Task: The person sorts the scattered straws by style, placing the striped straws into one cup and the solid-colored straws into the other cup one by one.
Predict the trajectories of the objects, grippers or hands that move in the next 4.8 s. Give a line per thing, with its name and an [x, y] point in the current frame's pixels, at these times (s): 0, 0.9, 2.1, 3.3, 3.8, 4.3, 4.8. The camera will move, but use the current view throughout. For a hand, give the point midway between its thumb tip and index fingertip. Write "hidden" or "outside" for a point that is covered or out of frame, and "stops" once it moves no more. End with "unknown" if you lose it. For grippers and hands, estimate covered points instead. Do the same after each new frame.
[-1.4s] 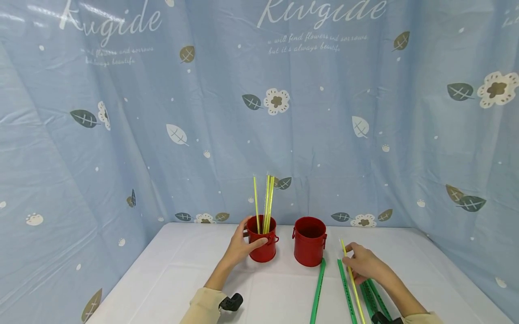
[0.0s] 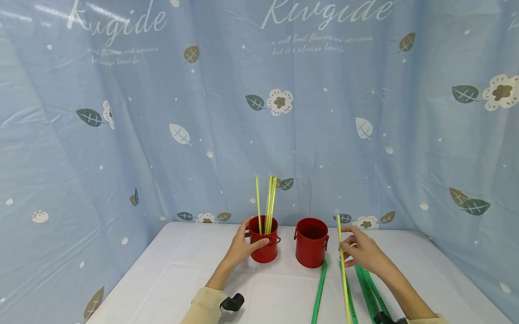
yellow wrapped straw: [344, 268] [320, 236] [285, 191] [279, 211] [277, 216] stops
right hand: [340, 240] [320, 217] [289, 174] [280, 198] [277, 206] stops

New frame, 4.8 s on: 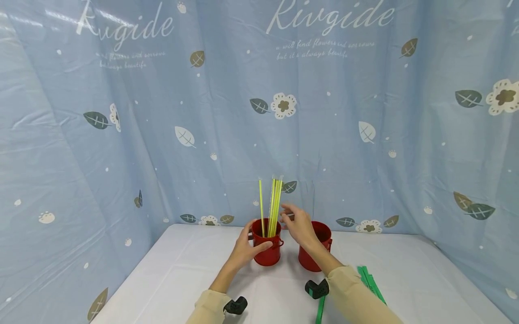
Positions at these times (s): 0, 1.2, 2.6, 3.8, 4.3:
left hand: [260, 233] [261, 233] [266, 217] [315, 229] [317, 231]
right hand: [279, 212] [312, 235] [330, 233] [331, 257] [331, 268]

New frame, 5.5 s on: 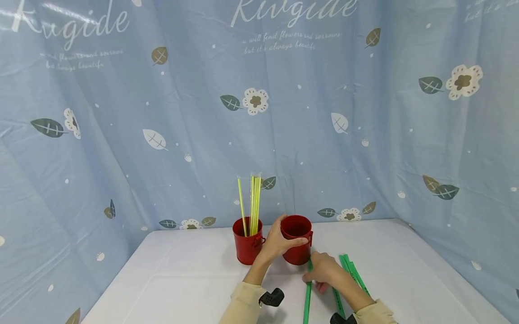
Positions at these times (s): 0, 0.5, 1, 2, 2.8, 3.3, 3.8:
green wrapped straw: [308, 292] [312, 291] [314, 290] [325, 278] [320, 250] [323, 239] [318, 225]
right hand: [307, 278] [309, 277] [311, 276] [319, 249] [323, 224] [323, 216] [321, 205]

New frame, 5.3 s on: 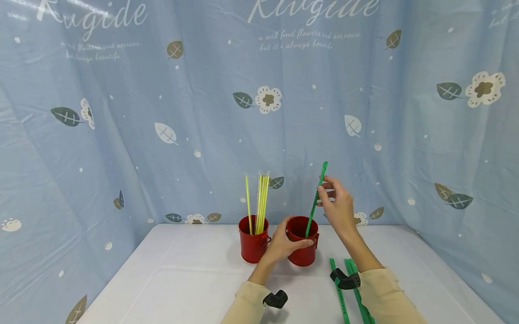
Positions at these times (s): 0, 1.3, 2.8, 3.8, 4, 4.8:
green wrapped straw: [315, 202] [308, 224] [303, 223] stops
right hand: [319, 183] [310, 207] [327, 221] [329, 237] [328, 243] [333, 262]

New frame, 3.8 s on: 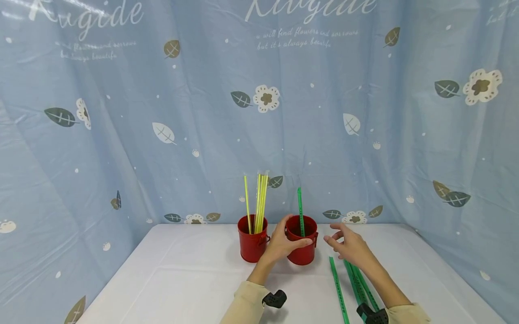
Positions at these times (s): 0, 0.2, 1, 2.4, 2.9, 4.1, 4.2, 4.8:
green wrapped straw: [339, 293] [339, 293] [339, 293] [339, 293] [339, 293] [343, 288] [343, 288] [346, 283]
right hand: [327, 236] [327, 242] [332, 260] [331, 271] [330, 272] [332, 263] [332, 262] [334, 253]

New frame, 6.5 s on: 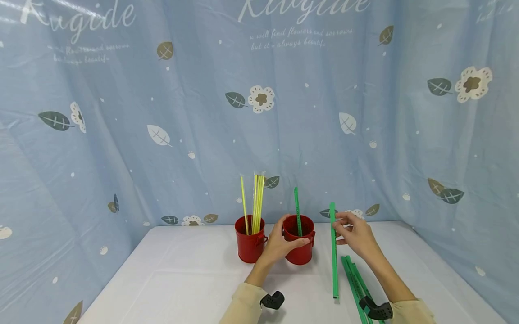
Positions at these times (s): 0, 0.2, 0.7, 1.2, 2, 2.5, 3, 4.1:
green wrapped straw: [334, 250] [332, 247] [327, 237] [321, 212] [311, 196] [303, 212] [300, 222] [300, 222]
right hand: [333, 222] [332, 219] [329, 211] [326, 189] [314, 173] [304, 191] [299, 205] [302, 207]

